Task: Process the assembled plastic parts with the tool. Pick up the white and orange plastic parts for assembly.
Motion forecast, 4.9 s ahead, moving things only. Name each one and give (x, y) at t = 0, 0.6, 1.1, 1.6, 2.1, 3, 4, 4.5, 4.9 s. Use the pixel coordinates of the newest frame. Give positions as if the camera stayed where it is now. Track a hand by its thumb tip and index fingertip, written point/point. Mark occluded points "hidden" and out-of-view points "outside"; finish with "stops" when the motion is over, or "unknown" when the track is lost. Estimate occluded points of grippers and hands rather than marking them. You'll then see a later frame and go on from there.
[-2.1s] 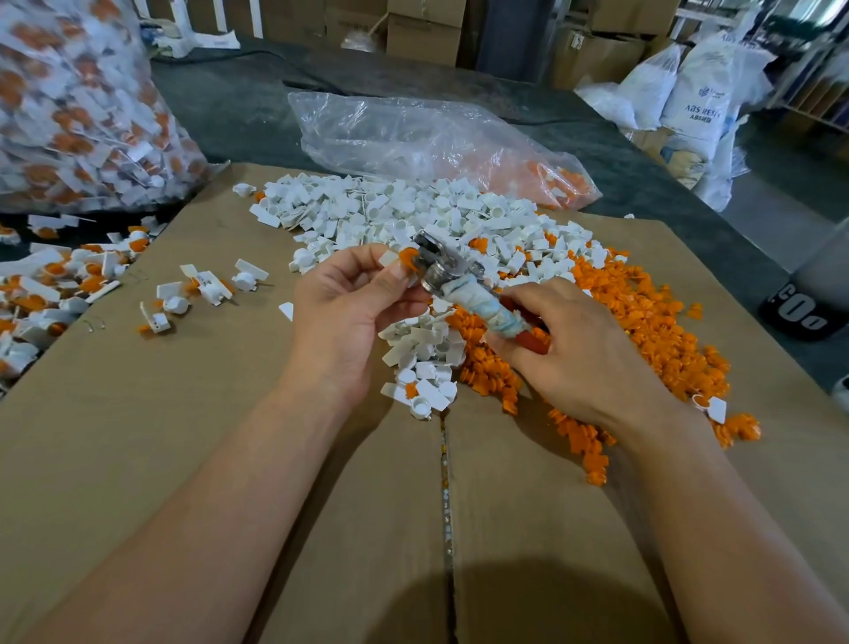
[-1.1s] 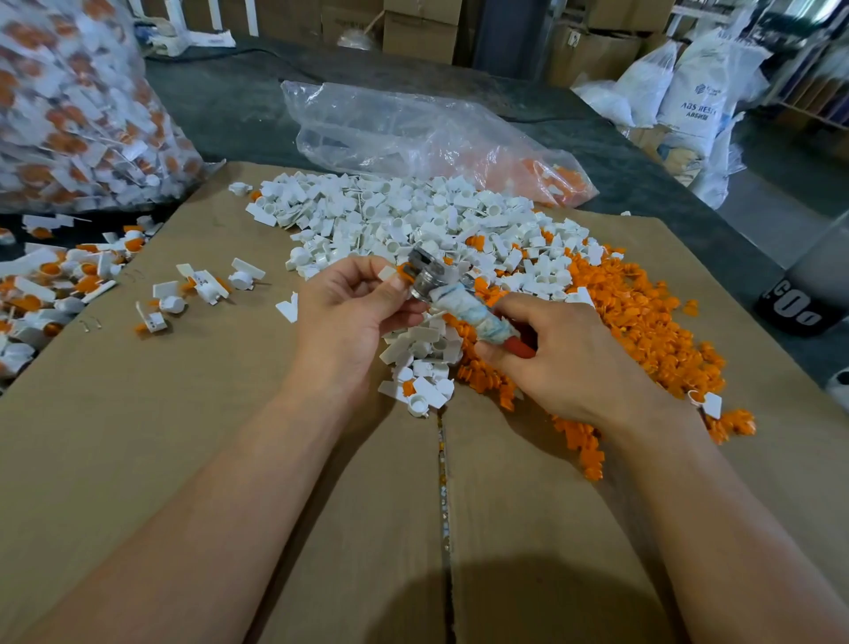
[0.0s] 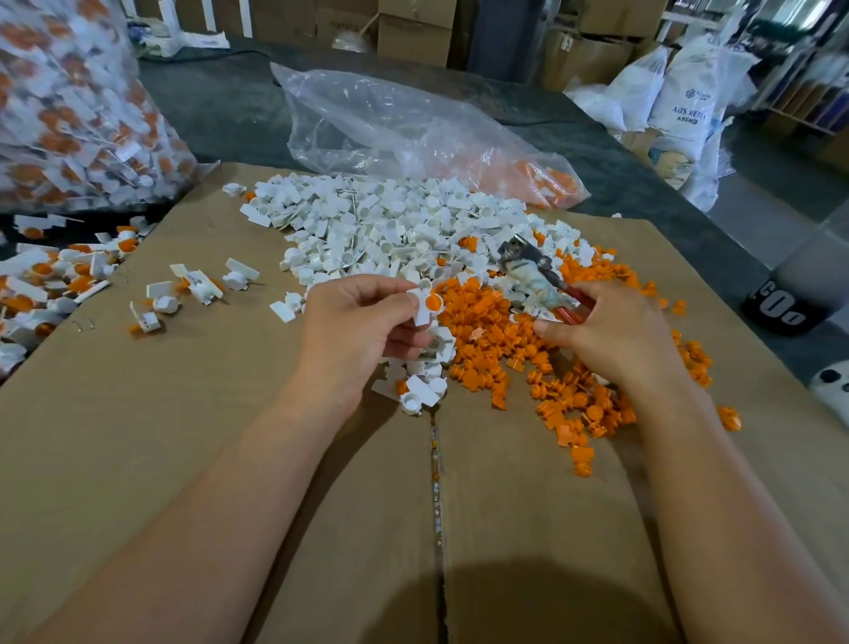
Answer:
red-handled pliers with taped neck: (537, 279) (534, 300) (533, 300) (558, 296) stops
assembled white and orange plastic part: (427, 304) (433, 314) (442, 319) (451, 325) (452, 327) hidden (216, 309) stops
white plastic part: hidden hidden hidden hidden hidden hidden (381, 292) (412, 296) (422, 302)
left hand: (414, 302)/(423, 292) (422, 304)/(435, 298) (434, 303)/(449, 298) (444, 309)/(458, 300) (442, 310)/(451, 307) (235, 249)/(270, 265) (381, 264)/(378, 270) (416, 310)/(409, 286) (427, 316)/(424, 292)
right hand: (529, 316)/(556, 286) (519, 331)/(562, 290) (513, 332)/(563, 292) (509, 291)/(516, 269) (443, 339)/(444, 306) (511, 274)/(508, 263) (504, 292)/(499, 282) (476, 312)/(472, 294) (486, 294)/(486, 275)

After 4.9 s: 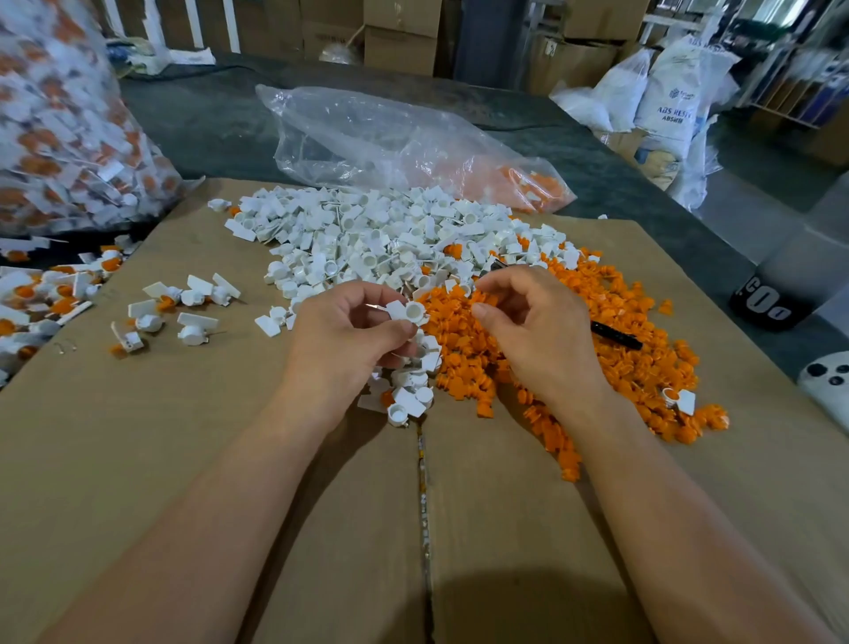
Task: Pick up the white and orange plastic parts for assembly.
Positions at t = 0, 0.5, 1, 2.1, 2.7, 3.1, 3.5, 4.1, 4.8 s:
white plastic part: (405, 312) (413, 318) (420, 321) (416, 316) (418, 325) (417, 326) (415, 327) (415, 322) (416, 317)
orange plastic cap: (479, 299) (428, 324) stops
left hand: (411, 326)/(406, 302) (421, 332)/(424, 308) (427, 324)/(436, 313) (428, 325)/(434, 317) (415, 326)/(431, 322) (417, 327)/(432, 327) (416, 330)/(431, 329) (423, 331)/(434, 327) (427, 329)/(424, 317)
right hand: (469, 301)/(468, 283) (427, 328)/(428, 322) (434, 326)/(429, 322) (428, 333)/(419, 299) (432, 329)/(427, 291) (434, 327)/(427, 291) (432, 331)/(425, 296) (430, 336)/(423, 300) (427, 334)/(427, 287)

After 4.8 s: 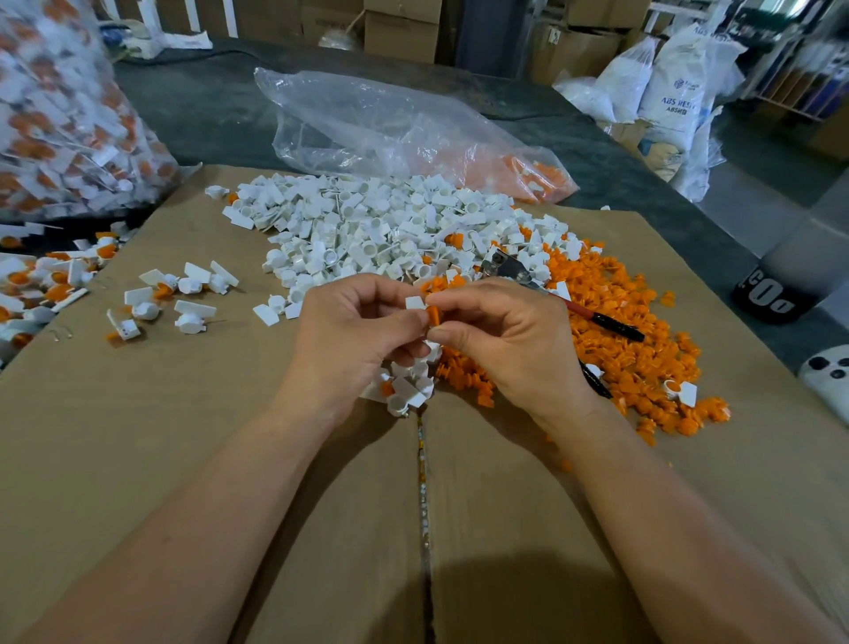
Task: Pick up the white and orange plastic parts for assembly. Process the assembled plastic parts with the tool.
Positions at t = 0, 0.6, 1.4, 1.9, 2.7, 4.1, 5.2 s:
red-handled pliers with taped neck: (541, 291) (541, 291) (541, 291) (541, 291) (541, 291) (472, 274) (439, 305)
white plastic part: (417, 305) (412, 309) (412, 310) (415, 315) (414, 312) (367, 270) (362, 277)
orange plastic cap: (434, 315) (429, 317) (428, 314) (432, 322) (429, 319) (385, 267) (378, 278)
left hand: (427, 318)/(425, 306) (425, 322)/(420, 314) (426, 321)/(415, 313) (427, 332)/(419, 322) (422, 330)/(416, 320) (389, 275)/(382, 269) (381, 281)/(379, 279)
right hand: (428, 323)/(428, 275) (423, 328)/(423, 279) (433, 331)/(419, 282) (428, 333)/(418, 287) (488, 296)/(500, 261) (476, 312)/(485, 267) (448, 336)/(458, 322)

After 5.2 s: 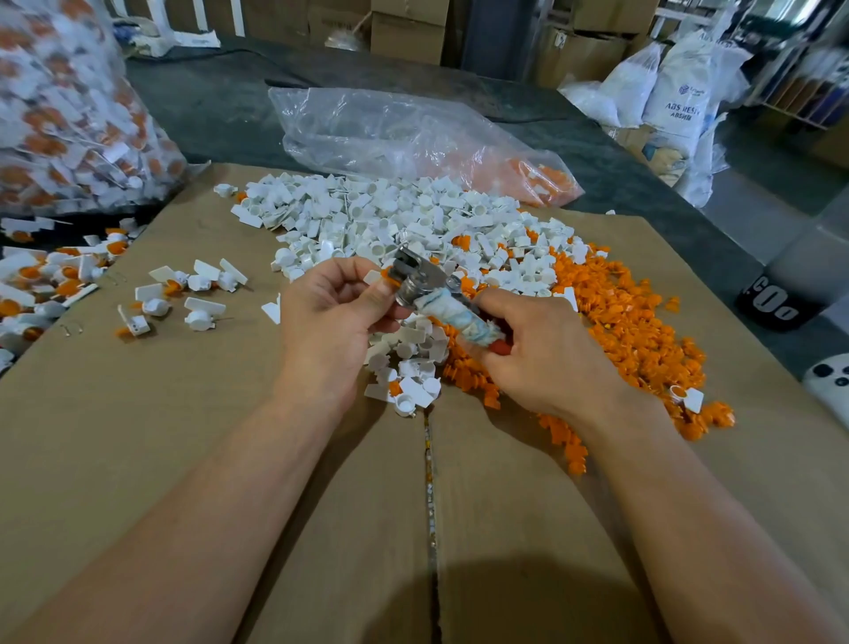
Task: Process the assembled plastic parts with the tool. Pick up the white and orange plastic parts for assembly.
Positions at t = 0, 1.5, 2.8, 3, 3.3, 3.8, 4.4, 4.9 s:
red-handled pliers with taped neck: (448, 307) (543, 274) (578, 305) stops
white plastic part: (374, 277) (202, 249) (207, 325) stops
orange plastic cap: (390, 279) (183, 248) (194, 333) stops
white plastic part: hidden hidden (399, 298) (401, 295) (414, 298) (441, 316) (439, 320) (432, 315)
left hand: (391, 282)/(390, 280) (196, 251)/(224, 251) (412, 305)/(396, 289) (417, 307)/(408, 284) (418, 318)/(421, 282) (436, 312)/(449, 299) (443, 327)/(448, 315) (437, 321)/(450, 319)
right hand: (456, 337)/(465, 324) (522, 305)/(563, 264) (472, 327)/(469, 303) (479, 327)/(472, 314) (485, 319)/(479, 314) (456, 304)/(454, 288) (446, 315)/(446, 297) (451, 316)/(452, 266)

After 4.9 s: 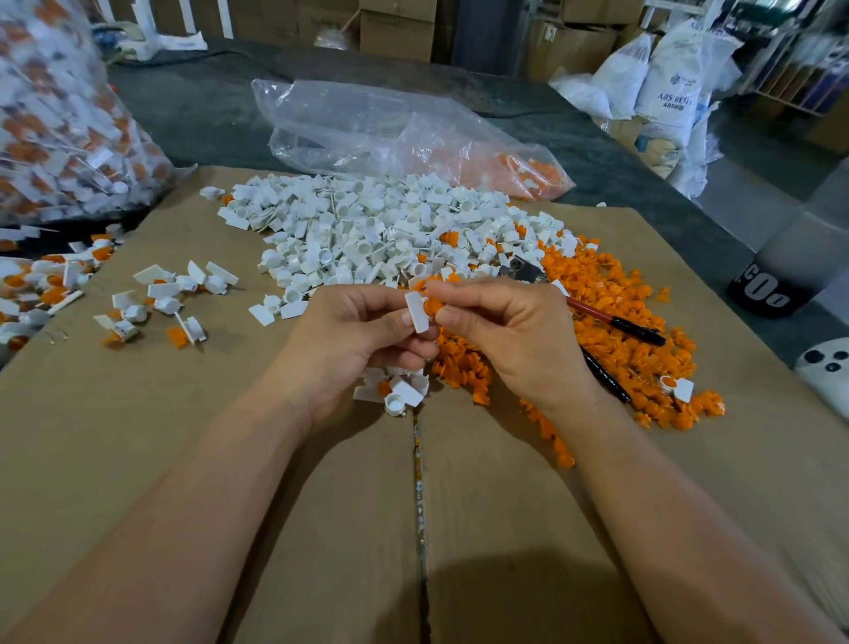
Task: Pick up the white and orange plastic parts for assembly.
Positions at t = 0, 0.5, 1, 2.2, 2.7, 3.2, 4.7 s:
orange plastic cap: (432, 305) (434, 312) (430, 318) (424, 325) (418, 310) (425, 320) (432, 325)
left hand: (421, 318)/(435, 316) (427, 326)/(441, 324) (428, 328)/(445, 321) (421, 331)/(416, 325) (413, 320)/(410, 318) (422, 331)/(417, 324) (427, 333)/(422, 326)
right hand: (437, 313)/(435, 263) (438, 317)/(438, 267) (434, 326)/(423, 288) (419, 335)/(414, 298) (428, 329)/(417, 279) (419, 333)/(413, 284) (426, 331)/(421, 293)

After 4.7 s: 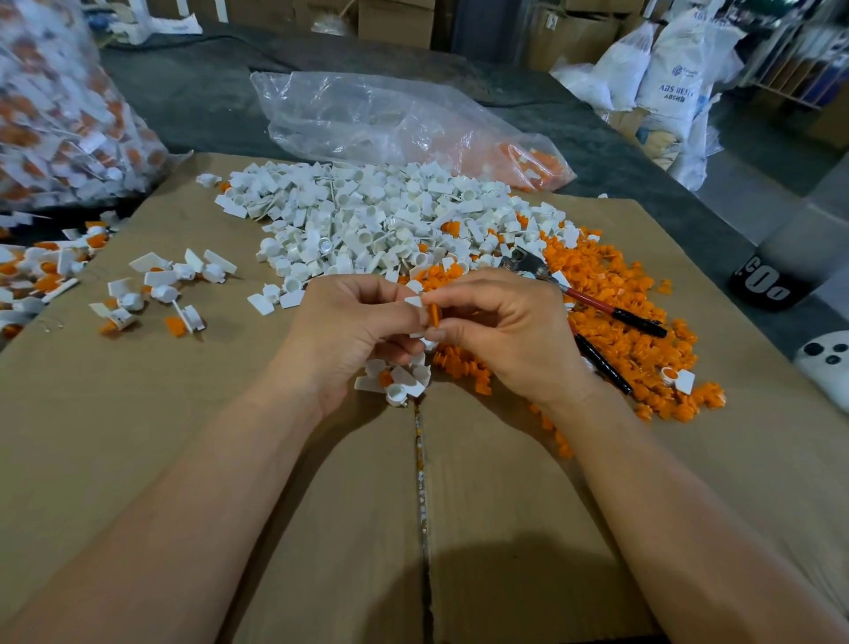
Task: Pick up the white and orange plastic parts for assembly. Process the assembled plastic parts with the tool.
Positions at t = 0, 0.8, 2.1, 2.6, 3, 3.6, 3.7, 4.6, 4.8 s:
red-handled pliers with taped neck: (554, 284) (554, 284) (554, 284) (536, 291) (557, 217) (434, 271) (426, 274) (426, 290) (423, 291)
white plastic part: (415, 304) (414, 297) (405, 294) (405, 292) (393, 282) (359, 252) (360, 251) (355, 260) (353, 262)
orange plastic cap: (434, 315) (428, 305) (420, 299) (420, 299) (411, 283) (379, 251) (379, 252) (371, 257) (370, 259)
left hand: (429, 323)/(425, 315) (426, 313)/(417, 309) (418, 310)/(408, 302) (417, 309)/(409, 301) (409, 295)/(400, 288) (379, 259)/(371, 253) (378, 259)/(370, 253) (372, 266)/(366, 263) (370, 268)/(365, 264)
right hand: (428, 321)/(424, 282) (431, 320)/(425, 265) (543, 300)/(589, 260) (536, 333)/(567, 280) (572, 274)/(568, 225) (450, 307)/(457, 247) (443, 309)/(451, 255) (441, 324)/(441, 306) (441, 325)/(442, 310)

